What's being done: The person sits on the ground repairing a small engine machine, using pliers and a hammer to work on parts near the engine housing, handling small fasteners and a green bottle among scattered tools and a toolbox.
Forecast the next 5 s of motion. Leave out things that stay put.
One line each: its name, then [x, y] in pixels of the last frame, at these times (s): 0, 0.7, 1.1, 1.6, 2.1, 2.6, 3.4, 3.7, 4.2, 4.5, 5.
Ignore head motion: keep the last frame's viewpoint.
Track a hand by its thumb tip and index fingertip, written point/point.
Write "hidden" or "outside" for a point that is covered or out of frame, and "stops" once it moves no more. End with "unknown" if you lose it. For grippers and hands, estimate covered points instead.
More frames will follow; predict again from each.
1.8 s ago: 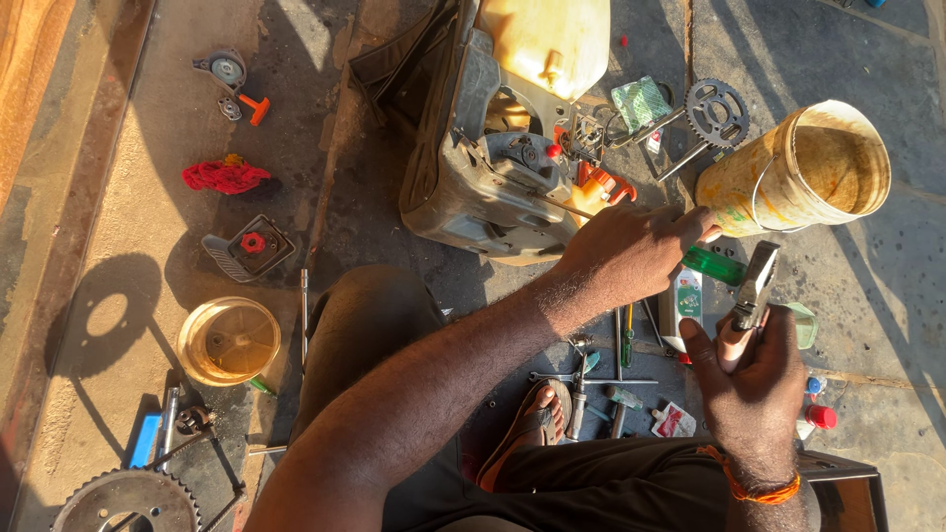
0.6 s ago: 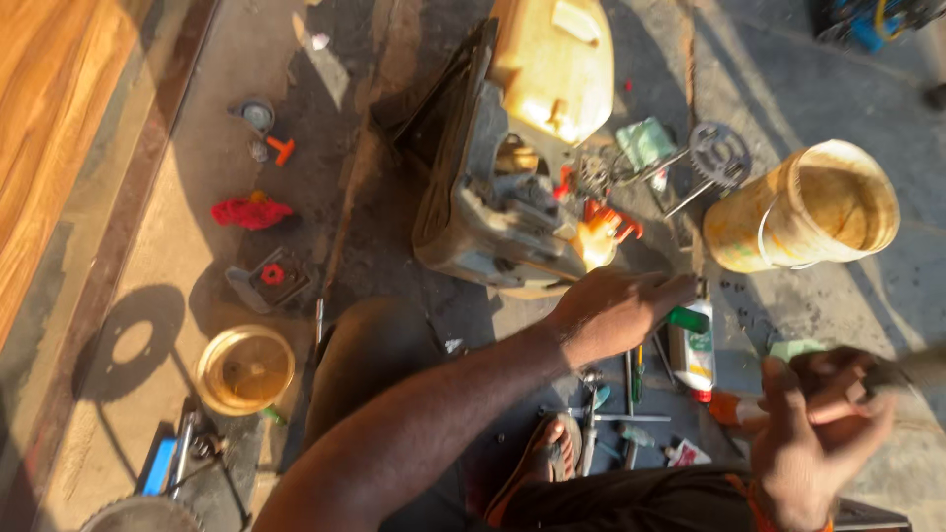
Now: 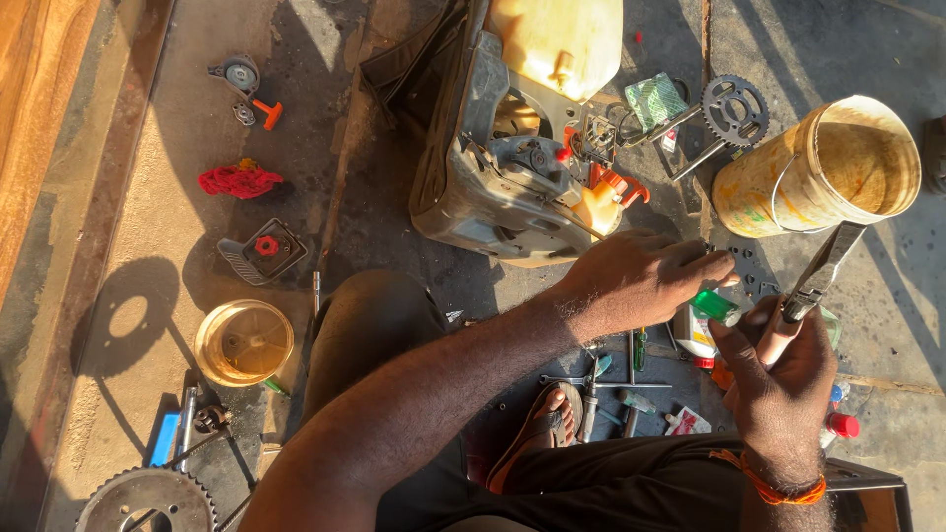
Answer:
green-handled screwdriver: [707, 301] [705, 285] [703, 280] [705, 280] [704, 281] [704, 293] [702, 290] [707, 288] [706, 287] [706, 287] [709, 276]
pink-handled pliers: [795, 307] [774, 313] [767, 313] [759, 312] [763, 314] [768, 315] [765, 314] [770, 314] [767, 311] [767, 313] [758, 329]
left hand: [700, 281]/[716, 265] [702, 286]/[705, 243] [717, 273]/[701, 244] [723, 270]/[701, 244] [711, 274]/[703, 244] [702, 275]/[701, 252] [705, 280]/[698, 255] [706, 288]/[709, 244] [707, 282]/[711, 244] [724, 282]/[709, 250] [704, 261]/[715, 233]
right hand: [720, 335]/[753, 316] [707, 334]/[740, 320] [706, 337]/[734, 326] [694, 337]/[730, 327] [698, 337]/[732, 327] [703, 335]/[735, 317] [703, 334]/[734, 315] [704, 337]/[737, 322] [706, 332]/[736, 317] [705, 336]/[738, 323] [701, 339]/[751, 337]

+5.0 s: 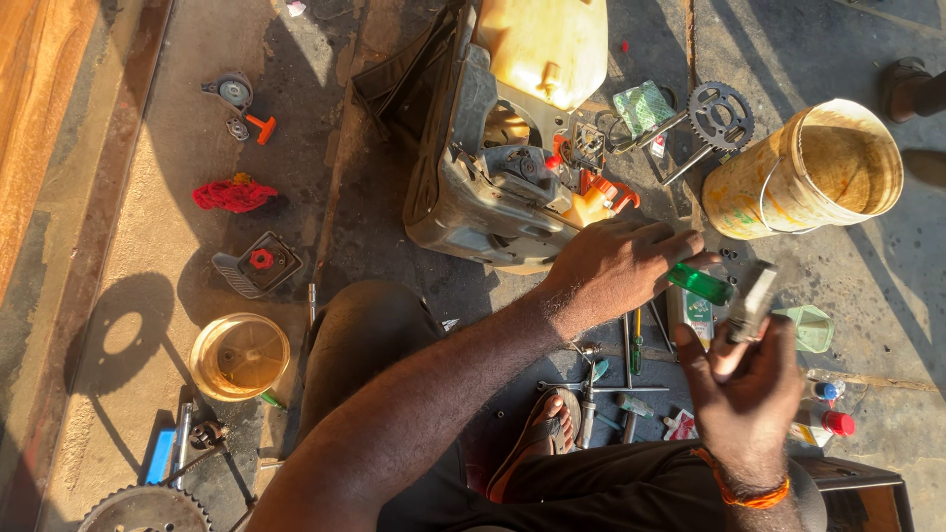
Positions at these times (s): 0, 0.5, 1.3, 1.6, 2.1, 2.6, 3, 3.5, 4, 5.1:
pink-handled pliers: [738, 328] [734, 321] [858, 404] [785, 331] [762, 320] [757, 330] [734, 338] [754, 345] [787, 333] [751, 327]
left hand: [684, 263]/[693, 235] [683, 269]/[690, 237] [677, 267]/[691, 246] [700, 270]/[689, 243] [698, 259]/[677, 242] [698, 267]/[696, 230] [685, 265]/[687, 242] [696, 280]/[673, 250] [693, 275]/[677, 258] [677, 272]/[680, 238]
right hand: [683, 340]/[731, 336] [685, 350]/[726, 333] [801, 369]/[875, 363] [710, 343]/[746, 335] [691, 340]/[725, 332] [686, 337]/[725, 333] [670, 340]/[717, 341] [692, 358]/[740, 342] [722, 361]/[754, 351] [683, 350]/[714, 349]

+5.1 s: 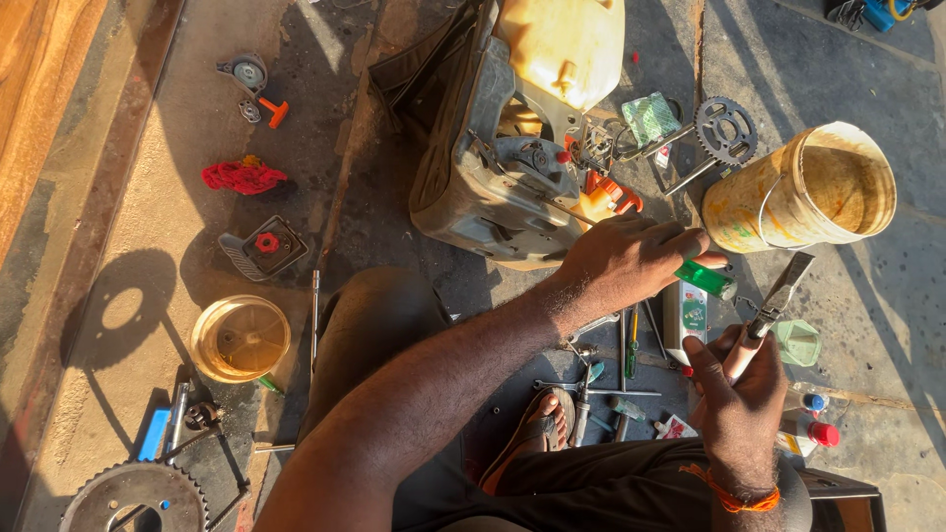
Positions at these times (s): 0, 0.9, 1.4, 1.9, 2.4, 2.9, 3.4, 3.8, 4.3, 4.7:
green-handled screwdriver: [696, 275] [690, 272] [667, 266] [690, 288] [690, 283] [687, 281] [696, 275] [700, 262] [701, 263] [667, 236]
pink-handled pliers: [758, 327] [774, 348] [751, 390] [746, 340] [748, 341] [741, 340] [742, 341] [738, 345] [716, 333] [723, 336]
left hand: [691, 271]/[696, 238] [676, 260]/[682, 238] [671, 256]/[678, 237] [708, 278]/[687, 253] [703, 276]/[687, 247] [700, 275]/[689, 242] [680, 272]/[695, 239] [697, 256]/[692, 223] [681, 258]/[692, 226] [671, 229]/[669, 210]
right hand: [692, 347]/[721, 347] [716, 361]/[767, 332] [702, 371]/[753, 351] [678, 355]/[711, 354] [679, 356]/[711, 355] [673, 355]/[707, 358] [673, 354]/[705, 359] [672, 357]/[706, 360] [662, 347]/[703, 346] [665, 348]/[708, 350]

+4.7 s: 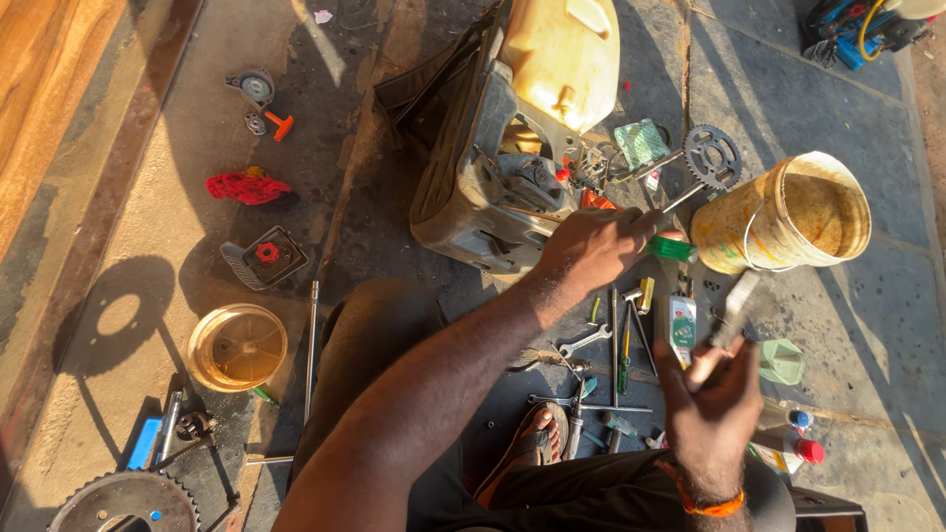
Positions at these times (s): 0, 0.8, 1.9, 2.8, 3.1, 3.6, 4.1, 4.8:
green-handled screwdriver: [664, 247] [686, 280] [666, 290] [606, 258] [627, 265] [625, 273] [630, 174] [678, 322]
pink-handled pliers: [717, 340] [725, 343] [689, 345] [704, 292] [724, 298] [721, 308] [719, 296] [737, 292]
left hand: [667, 240]/[665, 223] [676, 279]/[681, 250] [651, 285]/[666, 261] [648, 256]/[615, 250] [663, 263]/[637, 253] [661, 268]/[632, 262] [673, 156]/[649, 61] [665, 309]/[686, 277]
right hand: [663, 352]/[703, 353] [665, 351]/[704, 358] [644, 356]/[685, 364] [685, 305]/[657, 294] [704, 307]/[678, 301] [699, 316]/[681, 311] [700, 325]/[680, 307] [733, 320]/[703, 316]

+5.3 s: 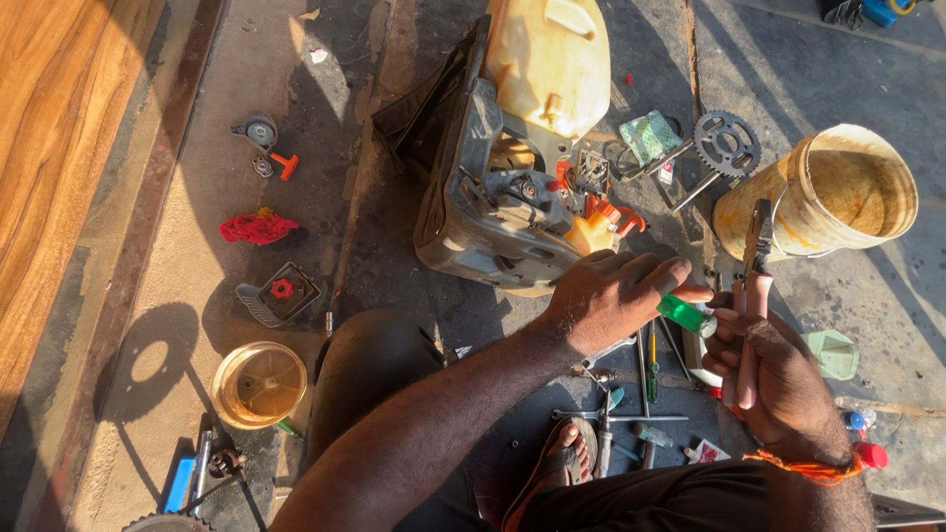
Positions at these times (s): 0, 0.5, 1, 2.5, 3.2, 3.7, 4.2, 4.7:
pink-handled pliers: [755, 293] [755, 291] [754, 291] [819, 320] [791, 316] [788, 315] [780, 319] [721, 335]
left hand: [697, 298]/[675, 265] [699, 298]/[675, 263] [670, 293]/[679, 262] [682, 308]/[679, 294] [680, 296]/[681, 282] [680, 298]/[680, 280] [679, 297]/[674, 283] [688, 309]/[684, 286]
right hand: [750, 328]/[721, 320] [751, 324]/[720, 318] [744, 323]/[720, 316] [749, 333]/[754, 318] [725, 328]/[729, 312] [722, 327]/[723, 313] [718, 331]/[729, 314] [675, 338]/[679, 320]

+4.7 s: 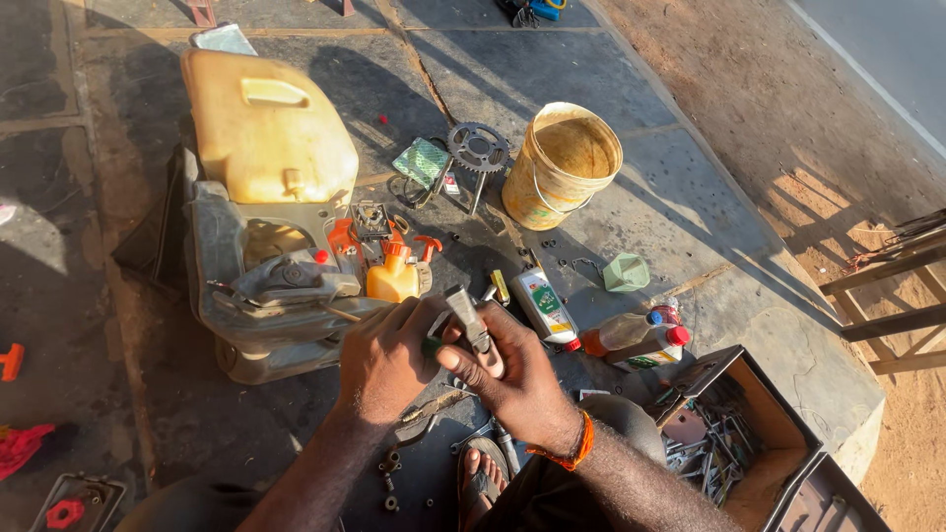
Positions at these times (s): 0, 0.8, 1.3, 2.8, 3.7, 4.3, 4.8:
green-handled screwdriver: [432, 344] [361, 321] [408, 344] [439, 346] [460, 337] [458, 340] [419, 339]
pink-handled pliers: [479, 337] [457, 355] [528, 285] [521, 294] [513, 274] [546, 267] [563, 275]
left hand: [454, 324]/[441, 307] [440, 334]/[436, 312] [430, 313]/[421, 306] [451, 314]/[434, 317] [452, 311]/[442, 304] [446, 318]/[454, 297] [443, 306]/[427, 303]
right hand: [442, 362]/[446, 340] [445, 373]/[451, 334] [518, 331]/[524, 288] [503, 297]/[491, 307] [499, 276]/[493, 292] [527, 270]/[524, 279] [555, 281]/[534, 277]

